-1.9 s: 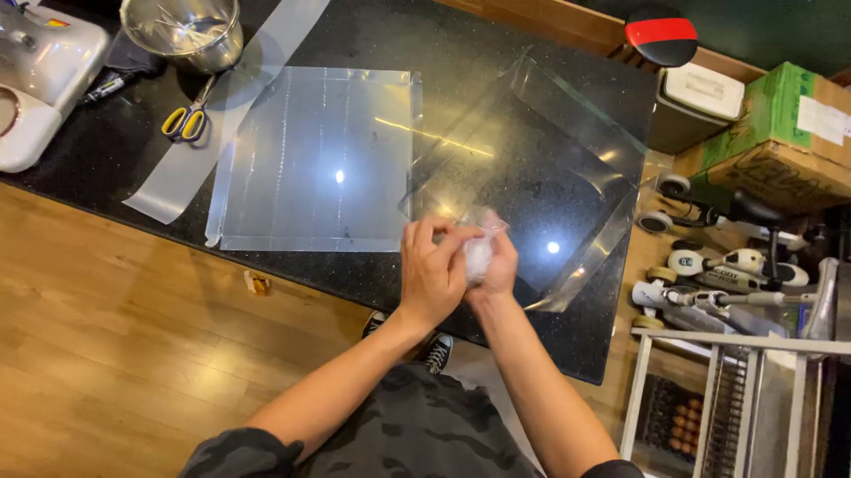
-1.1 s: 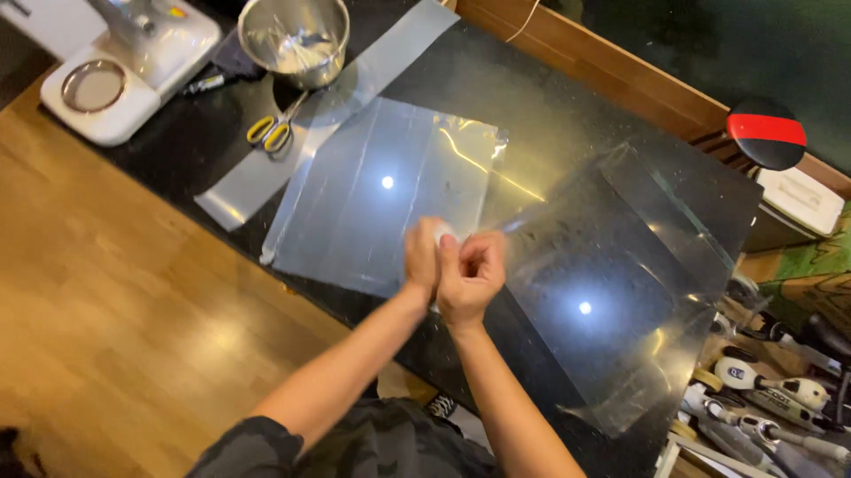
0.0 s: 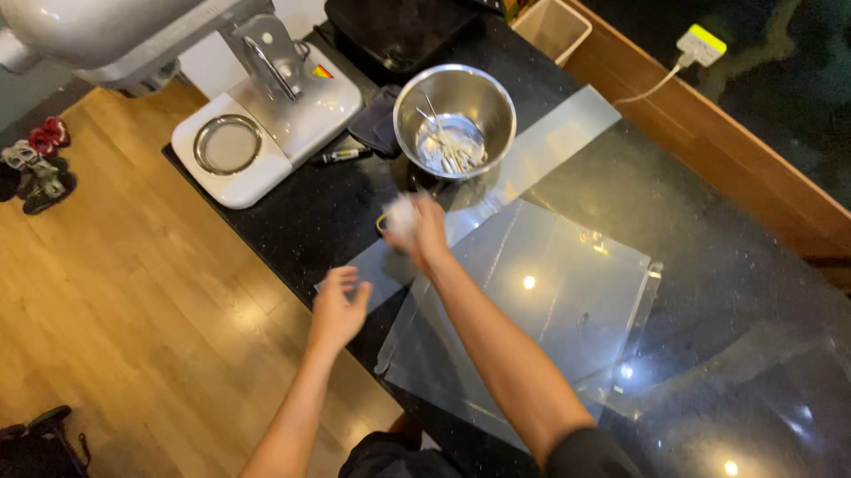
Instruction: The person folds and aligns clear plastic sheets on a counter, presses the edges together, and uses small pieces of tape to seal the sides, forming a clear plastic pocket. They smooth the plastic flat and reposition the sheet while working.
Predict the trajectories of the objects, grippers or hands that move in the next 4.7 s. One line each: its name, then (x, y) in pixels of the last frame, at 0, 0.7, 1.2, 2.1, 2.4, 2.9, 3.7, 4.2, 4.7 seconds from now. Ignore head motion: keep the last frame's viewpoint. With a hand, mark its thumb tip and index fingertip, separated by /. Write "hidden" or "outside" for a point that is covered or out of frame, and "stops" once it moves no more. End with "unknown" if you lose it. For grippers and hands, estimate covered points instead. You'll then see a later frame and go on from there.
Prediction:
crumpled white plastic film: (400, 216) (351, 132) (351, 132) (351, 132) (351, 132) (351, 132) (351, 132) hidden hidden
clear plastic sheet with wide folded sides: (745, 405) (745, 405) (745, 405) (782, 475) outside outside (771, 466) (765, 471) (768, 473)
hazy plastic sheet with narrow flaps: (521, 325) (518, 312) (541, 354) (562, 418) stops
left hand: (371, 287)/(356, 269) (414, 342)/(386, 304) (410, 355)/(407, 332) outside outside outside outside outside outside
right hand: (413, 200)/(400, 203) (572, 391)/(626, 388) outside outside outside outside outside outside outside

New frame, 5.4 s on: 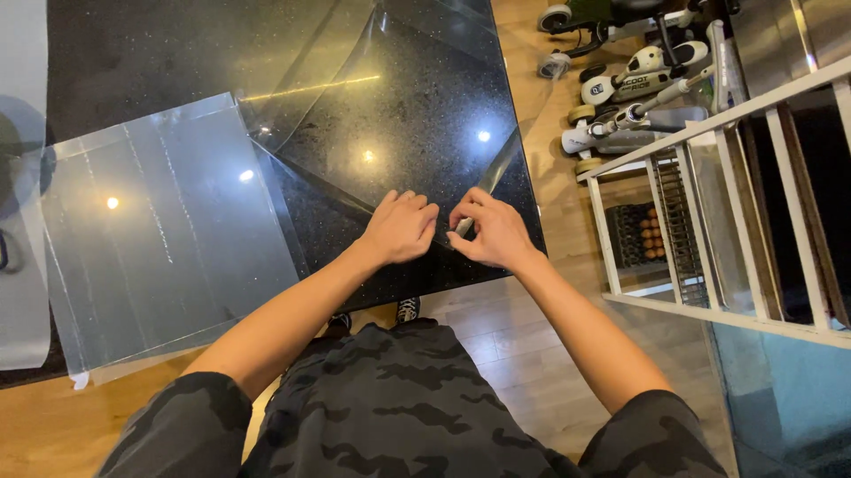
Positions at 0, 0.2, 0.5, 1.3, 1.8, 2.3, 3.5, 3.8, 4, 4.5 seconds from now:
clear plastic sheet with wide folded sides: (406, 113) (401, 113) (412, 114) (405, 128) (417, 125) (423, 127) (409, 125) (397, 133) stops
left hand: (431, 223)/(428, 222) (430, 226)/(427, 223) (425, 238)/(423, 236) (425, 254)/(421, 233) (447, 250)/(430, 255) (449, 262)/(435, 260) (304, 208)/(319, 167) (415, 273)/(424, 246) stops
right hand: (448, 237)/(457, 224) (448, 234)/(457, 227) (435, 252)/(446, 213) (465, 251)/(460, 236) (457, 247)/(457, 238) (457, 246)/(457, 238) (498, 250)/(497, 219) (444, 278)/(442, 255) (437, 266)/(445, 256) (439, 267)/(444, 256)

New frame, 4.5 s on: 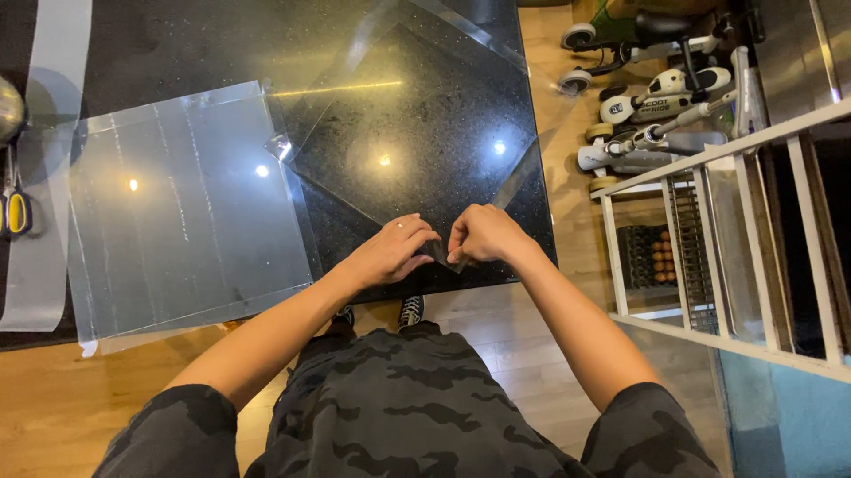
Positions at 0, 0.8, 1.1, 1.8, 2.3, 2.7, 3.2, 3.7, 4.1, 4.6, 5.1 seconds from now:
clear plastic sheet with wide folded sides: (419, 130) (407, 105) (407, 93) (404, 104) stops
left hand: (428, 263)/(436, 239) (359, 215)/(363, 200) (390, 220)/(380, 182) (492, 197)/(479, 191) (496, 203)/(475, 212) (495, 207)/(480, 202) (492, 214)/(479, 212) (486, 207)/(472, 206) (490, 216)/(477, 211) (414, 217)/(430, 194) (300, 129)/(288, 150)
right hand: (453, 261)/(460, 251) (509, 189)/(519, 159) (501, 182)/(499, 147) (521, 184)/(514, 160) (493, 186)/(487, 177) (492, 187)/(487, 179) (494, 188)/(488, 180) (494, 190)/(489, 182) (493, 191)/(489, 171) (473, 220)/(475, 196) (505, 137)/(511, 156)

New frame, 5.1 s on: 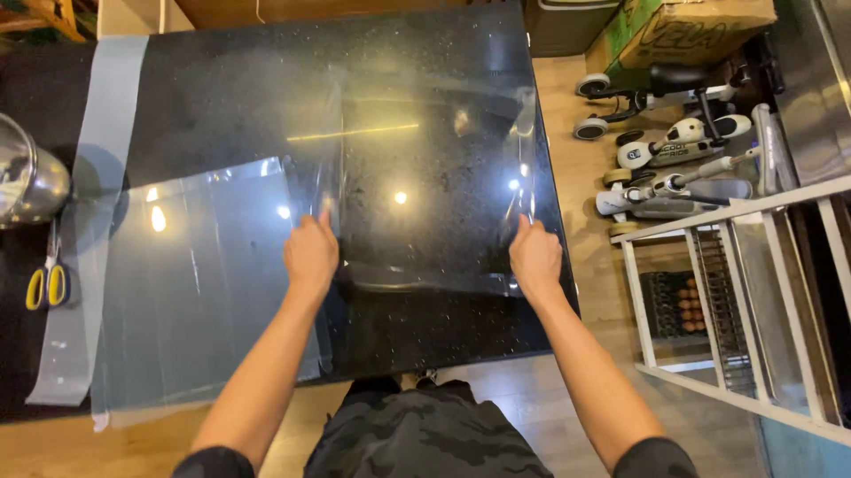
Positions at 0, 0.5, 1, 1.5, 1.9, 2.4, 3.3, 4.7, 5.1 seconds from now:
clear plastic sheet with wide folded sides: (428, 183) (423, 184) (428, 196) (433, 186) (424, 184) (410, 176) (414, 165) (417, 133) (422, 84)
left hand: (322, 209)/(310, 226) (332, 157)/(319, 176) (378, 51)/(368, 44) (428, 78)/(426, 76) (371, 43)/(366, 39) (312, 115)/(310, 143) (323, 65)/(320, 99) (335, 189)/(337, 208) (310, 227)/(295, 219)
right hand: (521, 215)/(527, 230) (521, 129)/(530, 152) (484, 85)/(488, 81) (462, 79)/(471, 73) (478, 49)/(504, 48) (506, 93)/(520, 126) (520, 78)/(530, 107) (536, 182)/(535, 217) (535, 148)/(535, 172)

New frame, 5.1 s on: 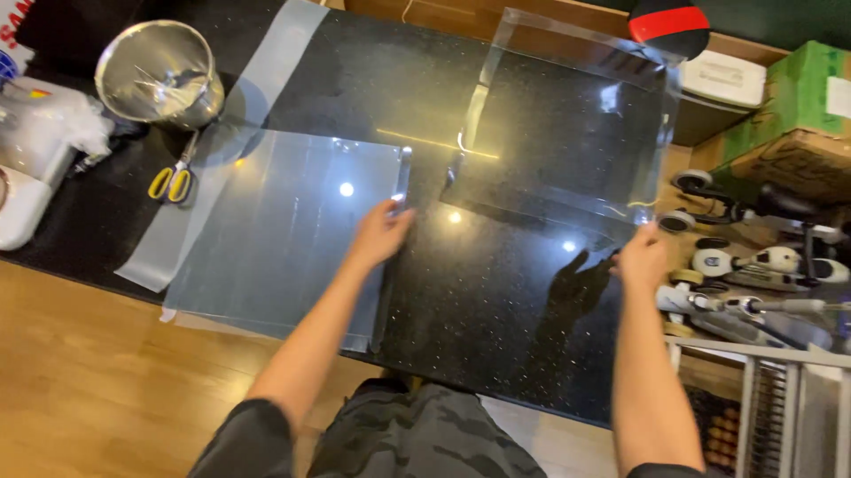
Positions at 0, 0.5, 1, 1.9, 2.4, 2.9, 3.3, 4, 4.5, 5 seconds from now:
clear plastic sheet with wide folded sides: (565, 122) (531, 169) stops
hazy plastic sheet with narrow flaps: (290, 239) (290, 239) (320, 237) (368, 232) (405, 314) (412, 310) (412, 309) (411, 310) (393, 293) (347, 254)
left hand: (410, 214)/(396, 201) (231, 306)/(217, 311) (258, 332)/(253, 326) (223, 315)/(220, 305) (320, 338)/(323, 337) (328, 335)/(332, 338) (327, 337)/(331, 337) (323, 337)/(325, 338) (299, 325)/(297, 321) (330, 383)/(322, 357)
right hand: (646, 218)/(634, 241) (386, 285)/(398, 275) (403, 288)/(409, 288) (307, 392)/(315, 389) (311, 440)/(318, 433) (317, 435)/(323, 430) (316, 435)/(323, 430) (314, 434)/(321, 429) (309, 421)/(313, 423) (369, 374)/(373, 372)

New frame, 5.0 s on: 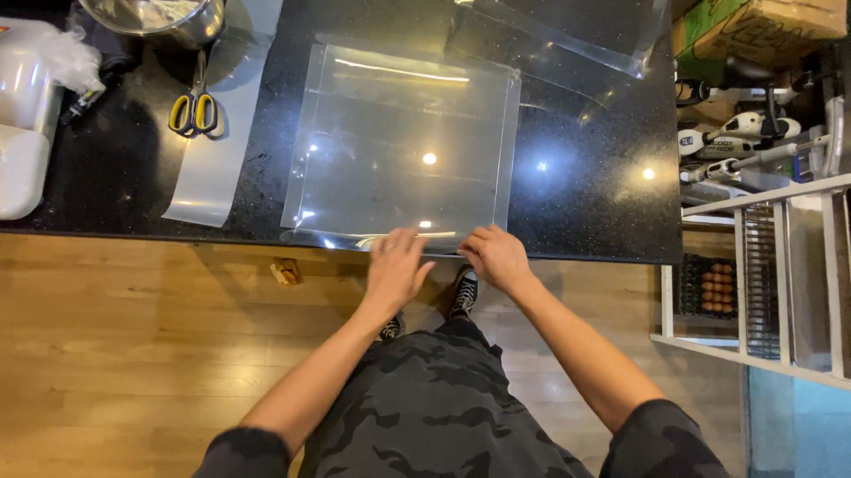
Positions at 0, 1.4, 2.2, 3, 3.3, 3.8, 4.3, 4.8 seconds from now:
hazy plastic sheet with narrow flaps: (406, 150) (393, 182) (410, 150) (397, 147) (386, 179) (440, 152) (432, 153) (433, 145)
left hand: (433, 262)/(422, 237) (381, 272)/(382, 264) (372, 261)/(361, 253) (323, 266)/(320, 261) (271, 286)/(280, 276) (378, 199)/(374, 178) (391, 266)/(398, 248) (366, 239)/(352, 239)
right hand: (462, 250)/(465, 247) (451, 273)/(436, 253) (390, 251)/(399, 245) (496, 250)/(504, 223) (447, 300)/(452, 294) (400, 265)/(398, 238) (420, 257)/(419, 246) (472, 234)/(479, 229)

